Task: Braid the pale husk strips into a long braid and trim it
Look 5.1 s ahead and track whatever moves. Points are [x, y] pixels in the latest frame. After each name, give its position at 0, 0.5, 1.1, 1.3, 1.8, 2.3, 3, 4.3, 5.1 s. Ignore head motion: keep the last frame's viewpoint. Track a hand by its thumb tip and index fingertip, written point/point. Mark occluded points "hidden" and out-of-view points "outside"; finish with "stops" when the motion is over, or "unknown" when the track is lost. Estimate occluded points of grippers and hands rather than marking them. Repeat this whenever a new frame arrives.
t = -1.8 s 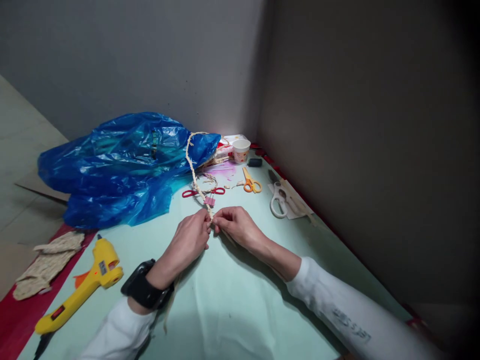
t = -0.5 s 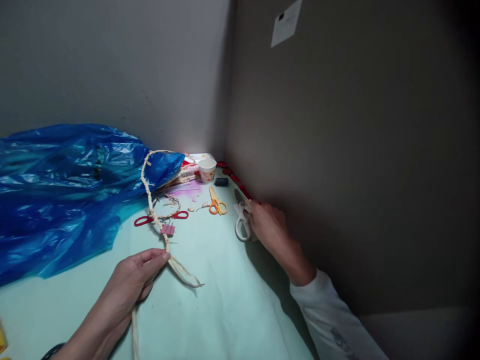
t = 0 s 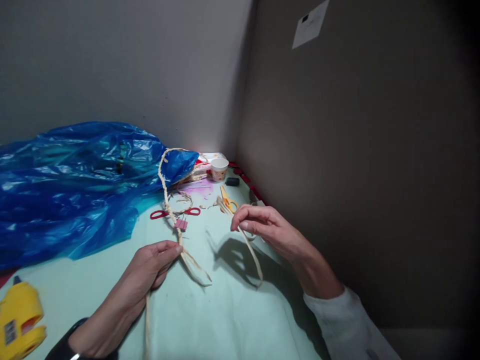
long pale husk strip: [249, 245] [233, 273] [206, 246] [190, 257] [191, 255] [191, 249] [191, 246] [201, 247] [222, 267]
right hand: [242, 223]/[234, 231] [231, 249]/[223, 240] [207, 245]/[209, 250] [195, 254]/[195, 263] [194, 254]/[190, 258] [200, 251]/[198, 254] [200, 248]/[199, 252] [211, 248]/[204, 249] [198, 245]/[194, 240]

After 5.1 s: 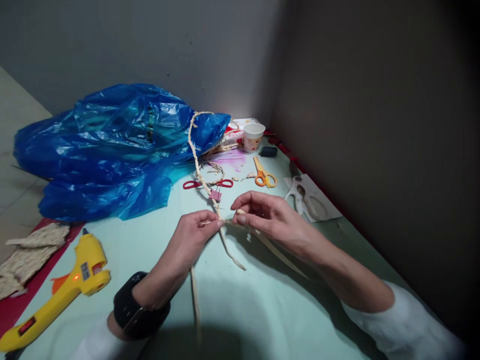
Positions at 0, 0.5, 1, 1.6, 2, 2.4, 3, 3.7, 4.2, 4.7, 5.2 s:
long pale husk strip: [266, 243] [296, 269] [287, 271] [294, 274] [274, 272] [252, 278] [241, 271] [257, 286] [256, 288] [263, 291] [269, 314]
right hand: [238, 217]/[233, 212] [241, 218]/[240, 226] [230, 226]/[227, 224] [234, 222]/[234, 228] [227, 220]/[228, 229] [232, 214]/[230, 222] [227, 218]/[225, 227] [231, 225]/[229, 223] [229, 220]/[223, 219] [230, 222]/[224, 222] [233, 227]/[229, 228]

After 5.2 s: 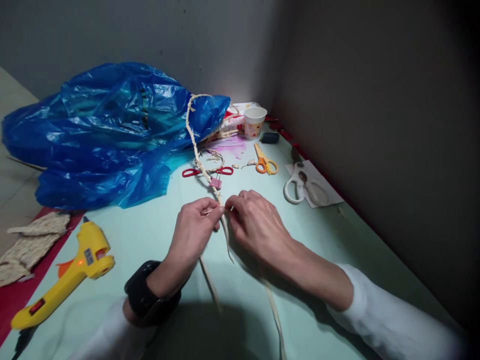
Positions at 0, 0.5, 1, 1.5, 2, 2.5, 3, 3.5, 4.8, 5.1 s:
long pale husk strip: [269, 293] [278, 312] [273, 309] [211, 267] [216, 271] [236, 278] [245, 288] [262, 272] hidden hidden
left hand: [224, 207]/[224, 214] [223, 207]/[227, 209] [225, 212]/[227, 212] [222, 213]/[224, 210] [219, 212]/[213, 201] [211, 218]/[216, 229] [228, 230]/[233, 233] [217, 204]/[219, 207] [221, 210]/[217, 220] [220, 212]/[221, 223]
right hand: [234, 213]/[229, 214] [232, 220]/[226, 219] [227, 226]/[223, 226] [221, 211]/[218, 219] [220, 208]/[220, 223] [222, 212]/[217, 222] [220, 212]/[222, 224] [219, 209]/[220, 221] [229, 215]/[228, 223] [229, 222]/[226, 226]

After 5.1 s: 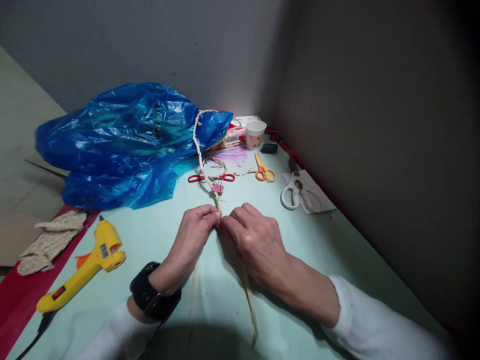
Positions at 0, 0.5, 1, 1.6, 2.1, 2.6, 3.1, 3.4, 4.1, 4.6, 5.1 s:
left hand: [222, 214]/[222, 224] [220, 216]/[220, 219] [222, 220]/[217, 214] [223, 229]/[228, 242] [224, 210]/[225, 215] [226, 216]/[219, 228] [221, 216]/[215, 229] [222, 218]/[216, 226] [219, 223]/[216, 236] [228, 238]/[233, 247] [221, 219]/[219, 219]
right hand: [230, 224]/[227, 227] [225, 212]/[224, 212] [220, 214]/[228, 231] [221, 213]/[220, 228] [225, 216]/[222, 226] [233, 220]/[230, 224] [233, 257]/[224, 253] [229, 226]/[231, 228] [224, 220]/[222, 228] [226, 222]/[226, 238] [224, 221]/[219, 227]

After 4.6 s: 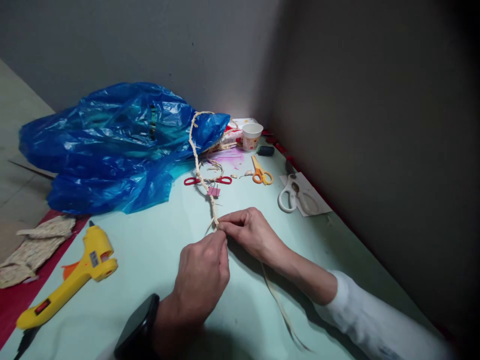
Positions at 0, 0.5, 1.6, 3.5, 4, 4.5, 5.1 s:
pale husk braid: [199, 178] [202, 177] [202, 178] [204, 176] [204, 173] [206, 168] [198, 156]
blue plastic bag: [118, 148] [118, 148] [118, 148] [118, 148] [106, 154] [91, 136] [95, 143]
left hand: [226, 243]/[230, 252] [218, 223]/[216, 224] [224, 221]/[221, 232] [222, 226]/[227, 239] [224, 231]/[233, 225] stops
right hand: [224, 226]/[224, 243] [222, 225]/[217, 232] [229, 227]/[230, 234] [237, 194]/[224, 194] [145, 166]/[146, 160] [120, 119]/[98, 84] [169, 190]/[169, 194]

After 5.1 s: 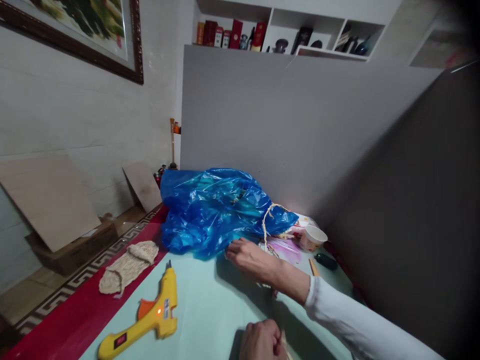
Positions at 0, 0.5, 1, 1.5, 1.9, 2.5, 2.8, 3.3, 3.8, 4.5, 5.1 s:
pale husk braid: [265, 240] [268, 263] [267, 263] [269, 268] [268, 269] [268, 264] [269, 269] [268, 268] [267, 267] [271, 290] [270, 280]
wavy pale husk strip: hidden hidden hidden hidden hidden hidden hidden hidden hidden [220, 261] [224, 237]
right hand: [235, 262]/[233, 266] [239, 221]/[230, 216] [244, 232]/[238, 232] [232, 237]/[232, 228] unknown

